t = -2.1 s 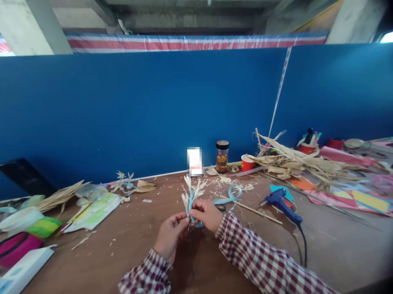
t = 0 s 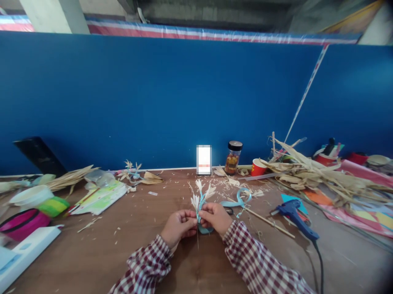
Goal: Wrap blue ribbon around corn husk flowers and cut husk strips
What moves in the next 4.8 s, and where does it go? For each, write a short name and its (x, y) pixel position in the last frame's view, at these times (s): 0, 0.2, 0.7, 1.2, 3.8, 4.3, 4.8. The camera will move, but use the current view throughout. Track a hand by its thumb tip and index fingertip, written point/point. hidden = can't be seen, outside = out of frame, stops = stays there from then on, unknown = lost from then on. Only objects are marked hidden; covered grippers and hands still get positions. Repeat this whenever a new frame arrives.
corn husk flower sprig with blue stem: (200, 205) (198, 204) (195, 202) (191, 201) hidden hidden (173, 203)
light blue ribbon: (228, 204) (228, 204) (227, 204) (226, 204) (213, 198) stops
blue hot glue gun: (295, 216) (295, 216) (295, 216) (295, 216) (311, 213) (326, 206) (286, 193)
left hand: (199, 219)/(195, 217) (200, 220)/(195, 216) (197, 217)/(194, 214) (193, 215)/(188, 211) unknown
right hand: (197, 212)/(199, 214) (196, 211)/(198, 214) (196, 219)/(196, 217) (197, 217)/(197, 220) (315, 224)/(318, 223) (329, 216)/(330, 214) (291, 210)/(289, 214)

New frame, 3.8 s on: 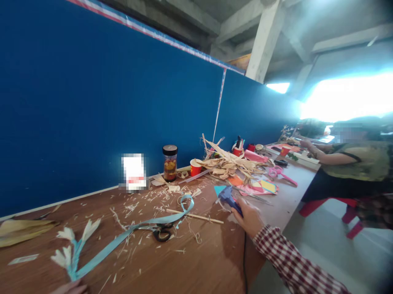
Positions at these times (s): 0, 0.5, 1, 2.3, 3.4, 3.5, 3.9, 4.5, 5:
blue hot glue gun: (231, 199) (237, 191) (209, 193) (108, 255) (106, 254) (100, 261) (104, 258) (101, 262) (102, 262)
right hand: (234, 208)/(235, 205) (239, 198)/(240, 196) (213, 208)/(213, 211) (122, 250)/(111, 271) (117, 250)/(109, 272) (112, 255)/(106, 277) (116, 255)/(109, 274) (112, 259)/(107, 278) (111, 260)/(108, 279)

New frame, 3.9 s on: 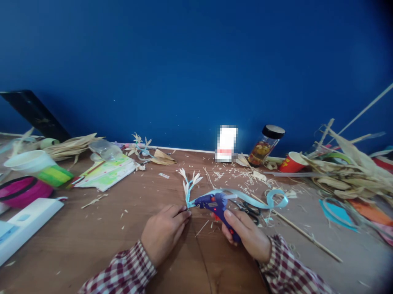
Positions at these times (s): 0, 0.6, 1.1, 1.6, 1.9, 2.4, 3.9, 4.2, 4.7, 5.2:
right hand: (225, 211)/(214, 220) (221, 211)/(211, 220) (221, 212)/(211, 222) (222, 211)/(213, 220) (219, 213)/(217, 230) (222, 216)/(225, 237) (222, 209)/(216, 226) (220, 211)/(214, 224) (220, 210)/(214, 223) (222, 210)/(217, 227)

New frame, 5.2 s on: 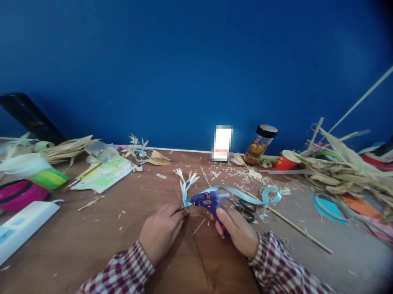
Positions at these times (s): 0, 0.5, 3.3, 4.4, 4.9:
blue hot glue gun: (212, 205) (216, 204) hidden (358, 230) (358, 230)
left hand: (184, 218)/(187, 214) (184, 218)/(187, 214) (184, 193)/(179, 200) (195, 199)/(189, 200) (196, 202)/(190, 201)
right hand: (218, 208)/(213, 224) (220, 206)/(214, 221) (326, 238)/(314, 216) (205, 195)/(201, 196) (204, 199)/(199, 200)

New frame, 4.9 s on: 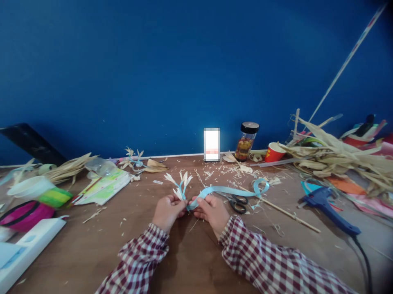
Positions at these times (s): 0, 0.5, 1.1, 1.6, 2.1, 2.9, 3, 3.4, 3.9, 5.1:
left hand: (190, 201)/(185, 201) (192, 201)/(187, 198) (187, 201)/(189, 192) (193, 201)/(190, 194) (174, 191)/(173, 184) (179, 193)/(177, 185) (176, 191)/(176, 183) (172, 188)/(172, 178) (183, 195)/(183, 197) (193, 199)/(188, 202)

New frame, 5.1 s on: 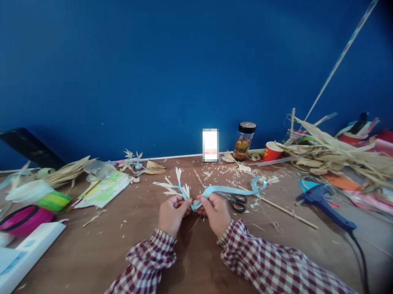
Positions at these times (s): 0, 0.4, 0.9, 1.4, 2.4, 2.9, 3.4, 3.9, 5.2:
corn husk flower sprig with blue stem: (182, 191) (181, 191) (184, 190) (183, 190) (186, 186) (186, 184) (187, 183) (189, 183) (191, 182)
light blue ribbon: (223, 189) (223, 189) (224, 189) (224, 189) (225, 189) (225, 188) (225, 188) (225, 189) (229, 179)
left hand: (193, 199)/(188, 203) (193, 198)/(189, 202) (196, 201)/(190, 199) (195, 201)/(189, 199) (194, 199)/(194, 200) stops
right hand: (201, 196)/(197, 199) (202, 194)/(198, 197) (203, 193)/(199, 197) (198, 200)/(197, 199) (195, 205)/(198, 199) (195, 204)/(197, 199) (195, 205)/(196, 201) (198, 201)/(200, 209) (212, 190)/(211, 188)

